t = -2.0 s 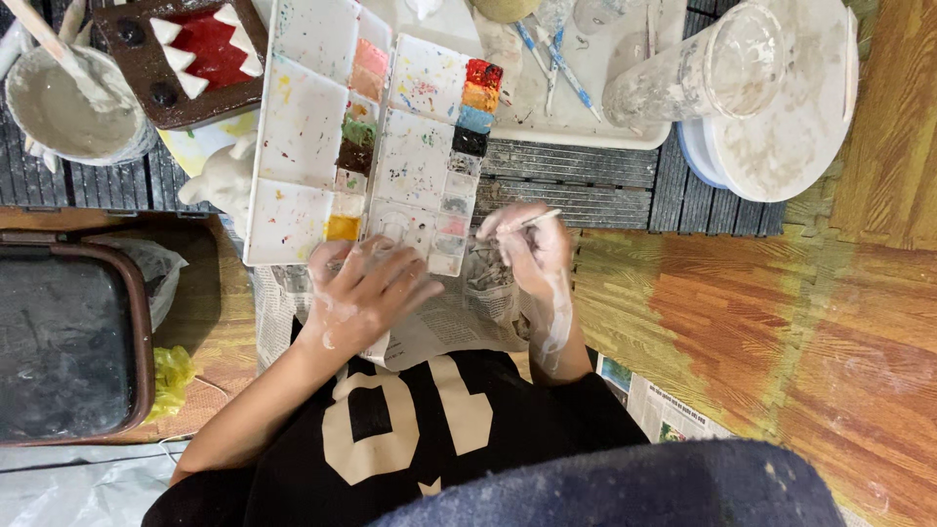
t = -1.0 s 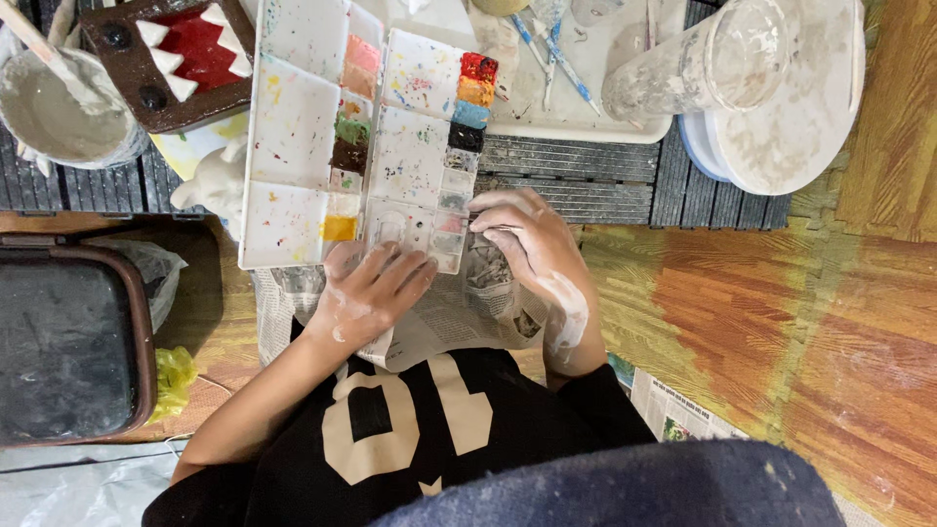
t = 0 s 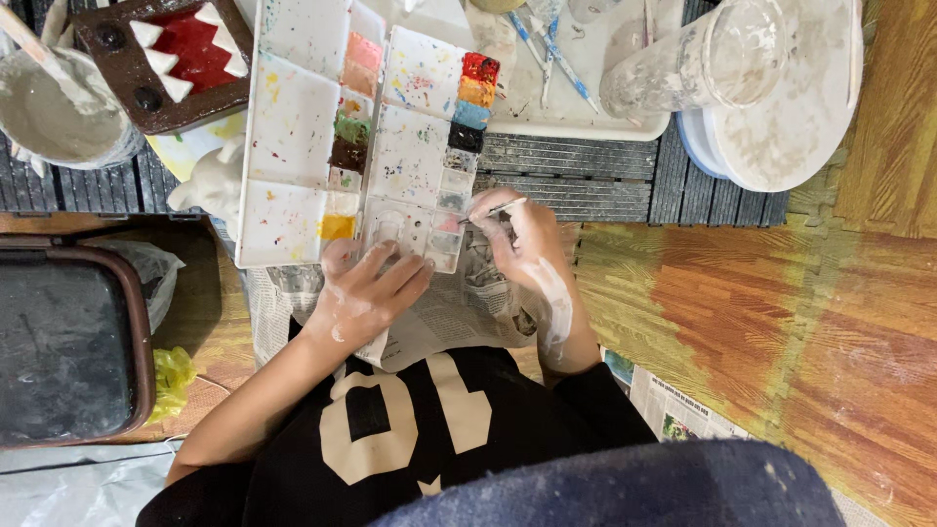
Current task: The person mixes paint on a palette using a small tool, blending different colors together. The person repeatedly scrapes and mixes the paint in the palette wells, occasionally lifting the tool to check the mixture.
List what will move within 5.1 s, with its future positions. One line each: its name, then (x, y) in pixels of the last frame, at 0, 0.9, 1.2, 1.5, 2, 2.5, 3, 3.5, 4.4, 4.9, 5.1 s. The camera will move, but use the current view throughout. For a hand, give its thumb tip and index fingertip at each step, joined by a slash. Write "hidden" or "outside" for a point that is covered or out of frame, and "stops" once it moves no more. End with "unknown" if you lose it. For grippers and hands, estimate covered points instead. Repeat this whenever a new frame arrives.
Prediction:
small thin mixing tool: (495, 209) (480, 233) (491, 217) (495, 223) (487, 233) (484, 235) (493, 229) (486, 224) (483, 217) (488, 232) (478, 231)
right hand: (480, 219)/(481, 211) (466, 226)/(470, 220) (468, 222)/(472, 215) (488, 225)/(479, 219) (480, 243)/(480, 233) (478, 238)/(489, 232) (485, 236)/(503, 230) (481, 235)/(491, 224) (488, 225)/(504, 216) (472, 233)/(489, 225) (468, 236)/(480, 217)

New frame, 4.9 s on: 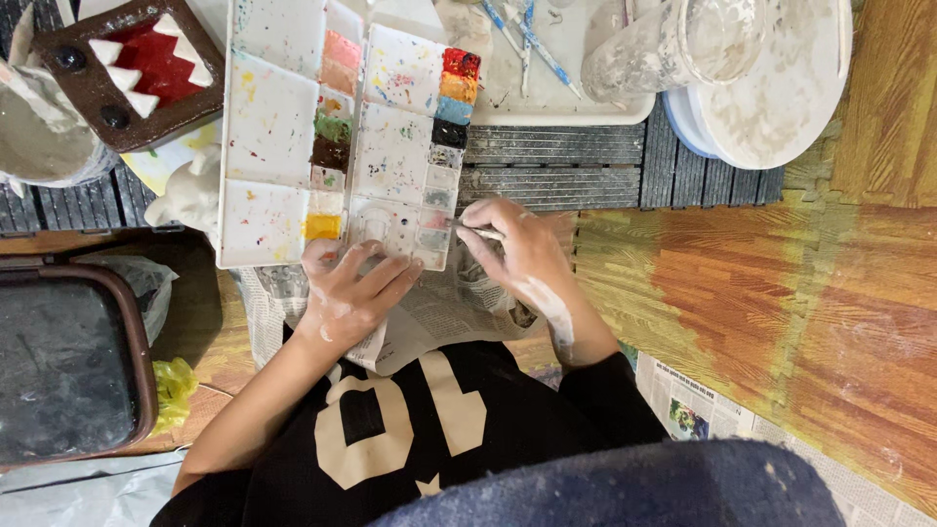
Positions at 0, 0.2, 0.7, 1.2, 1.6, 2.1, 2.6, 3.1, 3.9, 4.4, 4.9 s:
white folding paint palette: (344, 135) (345, 134) (344, 135) (346, 135) (344, 137) (345, 136) (344, 135) (340, 138) (322, 176) (314, 176) (305, 174)
small thin mixing tool: (477, 231) (467, 230) (489, 219) (477, 234) (468, 220) (492, 217) (471, 224) (478, 225) (436, 261) (423, 263) (416, 277)
left hand: (399, 278)/(414, 264) (396, 276)/(414, 264) (400, 275)/(413, 267) (401, 277)/(413, 268) (401, 275)/(413, 267) (399, 279)/(414, 266) (398, 275)/(412, 267) (393, 284)/(408, 272) (369, 300)/(359, 293) (351, 307)/(364, 299) (343, 304)/(361, 296)
right hand: (461, 233)/(477, 224) (457, 236)/(468, 217) (482, 221)/(500, 217) (460, 236)/(481, 226) (464, 218)/(482, 219) (489, 217)/(505, 208) (461, 226)/(477, 220) (476, 228)/(493, 220) (423, 271)/(435, 257) (412, 276)/(430, 260) (404, 280)/(429, 275)

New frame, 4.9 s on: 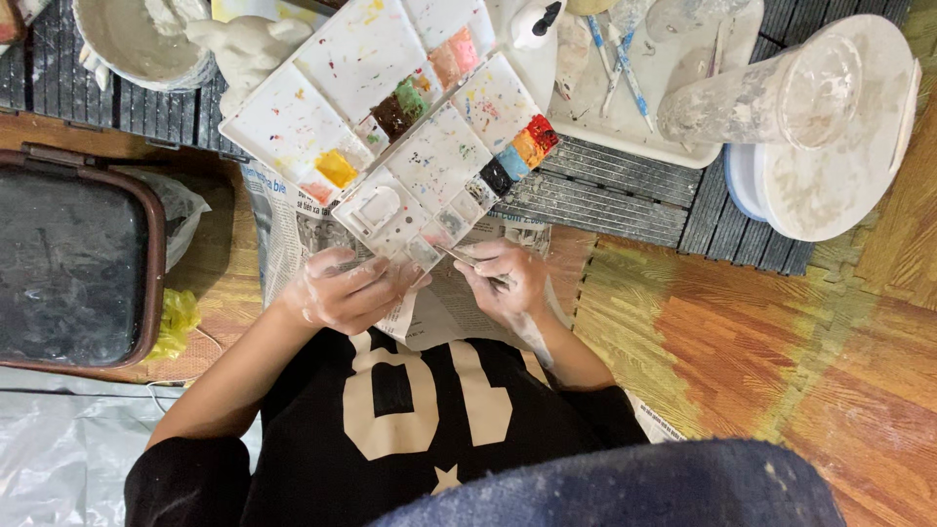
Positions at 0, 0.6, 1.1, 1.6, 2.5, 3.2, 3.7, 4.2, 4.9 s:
white folding paint palette: (398, 138) (395, 134) (398, 131) (397, 131) (396, 133) (407, 116) (444, 127) (471, 121) (462, 124)
small thin mixing tool: (468, 263) (459, 259) (456, 247) (469, 254) (489, 241) (531, 236) (527, 195) stops
white clay animal figurine: (246, 53) (246, 53) (246, 53) (246, 53) (246, 53) (246, 53) (246, 53) (246, 53) (270, 92)
left hand: (394, 273)/(416, 270) (403, 272)/(426, 271) (399, 273)/(432, 271) (404, 272)/(433, 270) (444, 290)/(433, 264) (413, 311)/(393, 294) (378, 224)/(343, 217) (353, 202)/(289, 160) (316, 141)/(198, 11)
right hand: (454, 264)/(484, 264) (445, 261)/(479, 267) (452, 252)/(481, 250) (457, 255)/(488, 251) (489, 243)/(511, 240) (533, 246)/(558, 239) (515, 202)/(519, 192) (515, 204)/(517, 187) (509, 202)/(514, 186)

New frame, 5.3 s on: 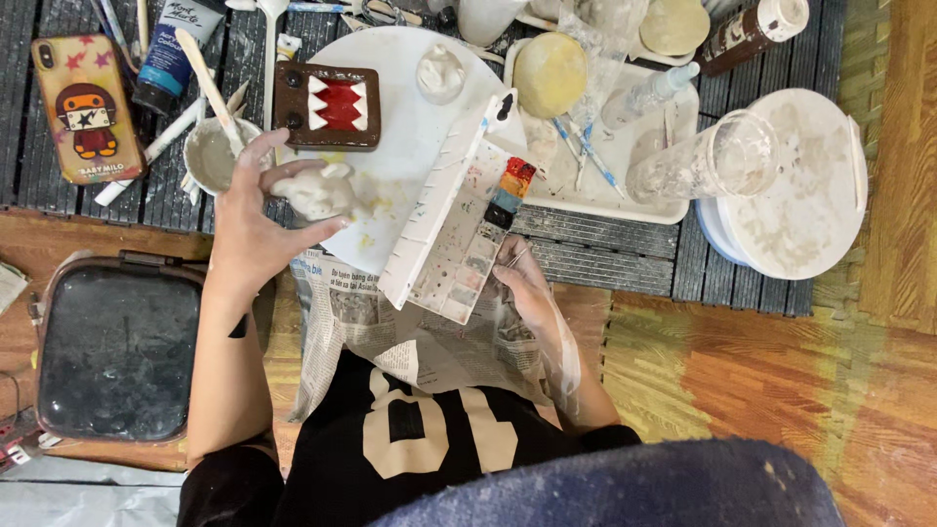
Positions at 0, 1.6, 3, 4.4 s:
white folding paint palette: (457, 208) (415, 237) (415, 237) (389, 236)
small thin mixing tool: (511, 258) hidden hidden (533, 255)
white clay animal figurine: (316, 192) outside hidden hidden
left hand: (343, 225)/(284, 136) outside outside (270, 242)/(273, 240)
right hand: (497, 268)/(501, 257) outside outside (560, 269)/(532, 243)

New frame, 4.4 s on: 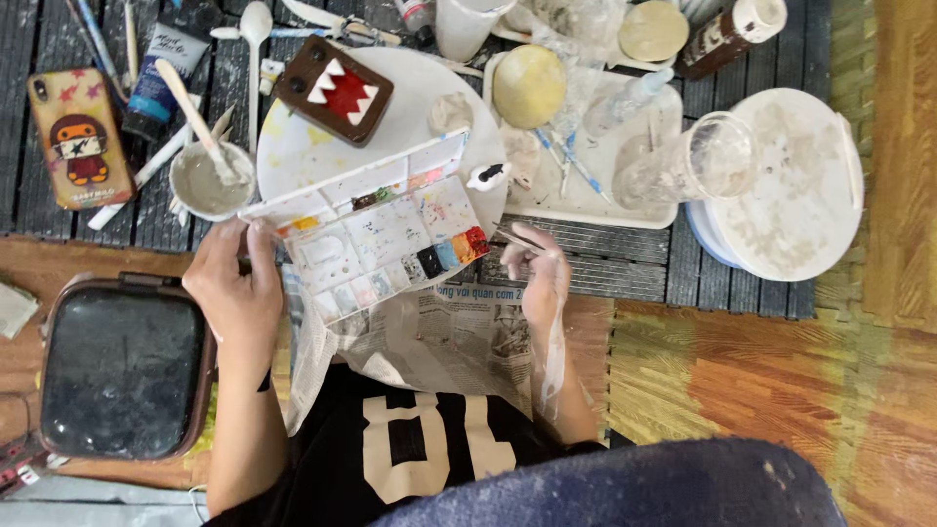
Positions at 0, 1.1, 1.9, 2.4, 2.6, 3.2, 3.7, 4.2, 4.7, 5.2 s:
white folding paint palette: (378, 227) (370, 211) (373, 197) (373, 197) (373, 197) (373, 197) (377, 196) (373, 198) (388, 198) (399, 197)
small thin mixing tool: (520, 240) (453, 211) (462, 244) (438, 306) (477, 274) (475, 257) (470, 252) (465, 264) (383, 256) (379, 268)
left hand: (256, 225)/(259, 224) (282, 232)/(271, 209) (344, 251)/(303, 235) (388, 305)/(389, 298) (417, 342)/(410, 335) (343, 255)/(325, 239) (333, 257)/(321, 254) (291, 256)/(255, 225) (317, 261)/(291, 233) (334, 263)/(302, 240)
right hand: (547, 252)/(519, 229) (441, 211)/(444, 202) (449, 245)/(452, 235) (451, 312)/(455, 305) (467, 279)/(469, 273) (462, 261)/(465, 253) (463, 256)/(466, 249) (447, 260)/(451, 257) (370, 261)/(389, 251) (368, 274)/(373, 260)

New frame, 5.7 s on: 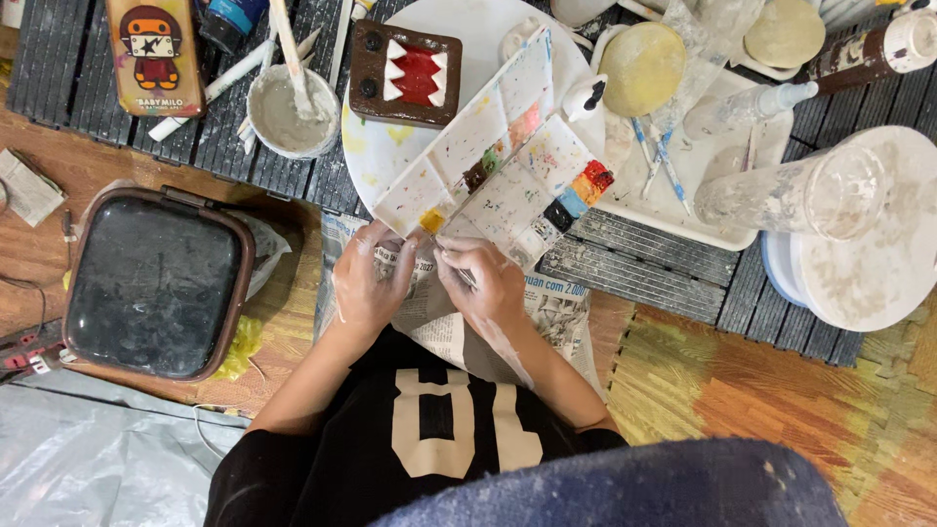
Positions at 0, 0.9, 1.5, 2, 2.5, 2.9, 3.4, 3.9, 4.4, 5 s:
small thin mixing tool: (447, 249) (465, 258) (512, 266) (469, 232) (469, 234) (466, 230) (460, 237) stops
left hand: (413, 240)/(391, 219) (411, 237)/(390, 222) (434, 290)/(437, 283) (400, 246)/(373, 225) (403, 225)/(393, 214) (406, 227)/(394, 218) (406, 226)/(394, 219) (413, 228)/(397, 219) (418, 230)/(400, 223) (422, 232)/(403, 221)
right hand: (436, 256)/(455, 258) (453, 258)/(477, 268) (490, 258)/(504, 260) (450, 227)/(465, 227) (450, 230)/(471, 234) (451, 228)/(470, 229) (444, 237)/(468, 250) (451, 234)/(472, 240) (443, 239)/(465, 248) (444, 238)/(466, 254)

